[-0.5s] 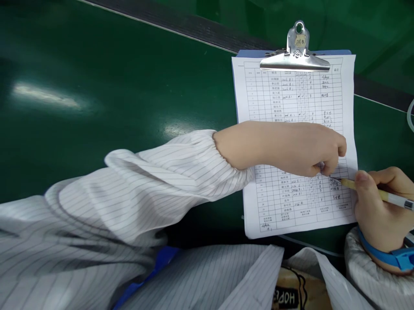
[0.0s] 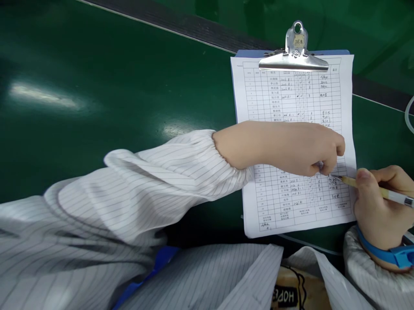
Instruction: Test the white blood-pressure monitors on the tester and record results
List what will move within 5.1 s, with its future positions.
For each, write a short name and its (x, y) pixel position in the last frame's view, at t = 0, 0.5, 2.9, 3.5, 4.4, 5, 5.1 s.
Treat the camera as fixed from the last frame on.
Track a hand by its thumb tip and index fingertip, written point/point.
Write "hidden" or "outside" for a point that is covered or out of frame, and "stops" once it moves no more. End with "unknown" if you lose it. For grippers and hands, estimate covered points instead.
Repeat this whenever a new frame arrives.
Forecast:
blue clipboard with paper form: (295, 144) (295, 144) (295, 144) (295, 144) (298, 143) (308, 123) (302, 111)
white and yellow pen: (378, 191) (380, 191) outside (364, 177) (351, 166) (368, 169) (370, 167)
right hand: (358, 170)/(362, 189) (359, 170)/(362, 188) outside/(411, 160) (364, 153)/(354, 143) (346, 157)/(346, 142) (371, 153)/(364, 143) (374, 152)/(367, 142)

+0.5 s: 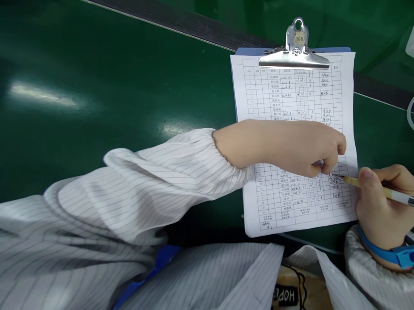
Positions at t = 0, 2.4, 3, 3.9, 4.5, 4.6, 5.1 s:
blue clipboard with paper form: (296, 142) (296, 142) (296, 142) (298, 142) (309, 122) (303, 109) outside
white and yellow pen: (382, 190) outside (365, 176) (352, 165) (369, 168) (371, 166) (360, 165)
right hand: (360, 169)/(363, 187) outside/(413, 159) (365, 151)/(355, 142) (347, 156)/(346, 141) (372, 152)/(365, 142) (375, 151)/(368, 141) (360, 153)/(356, 141)

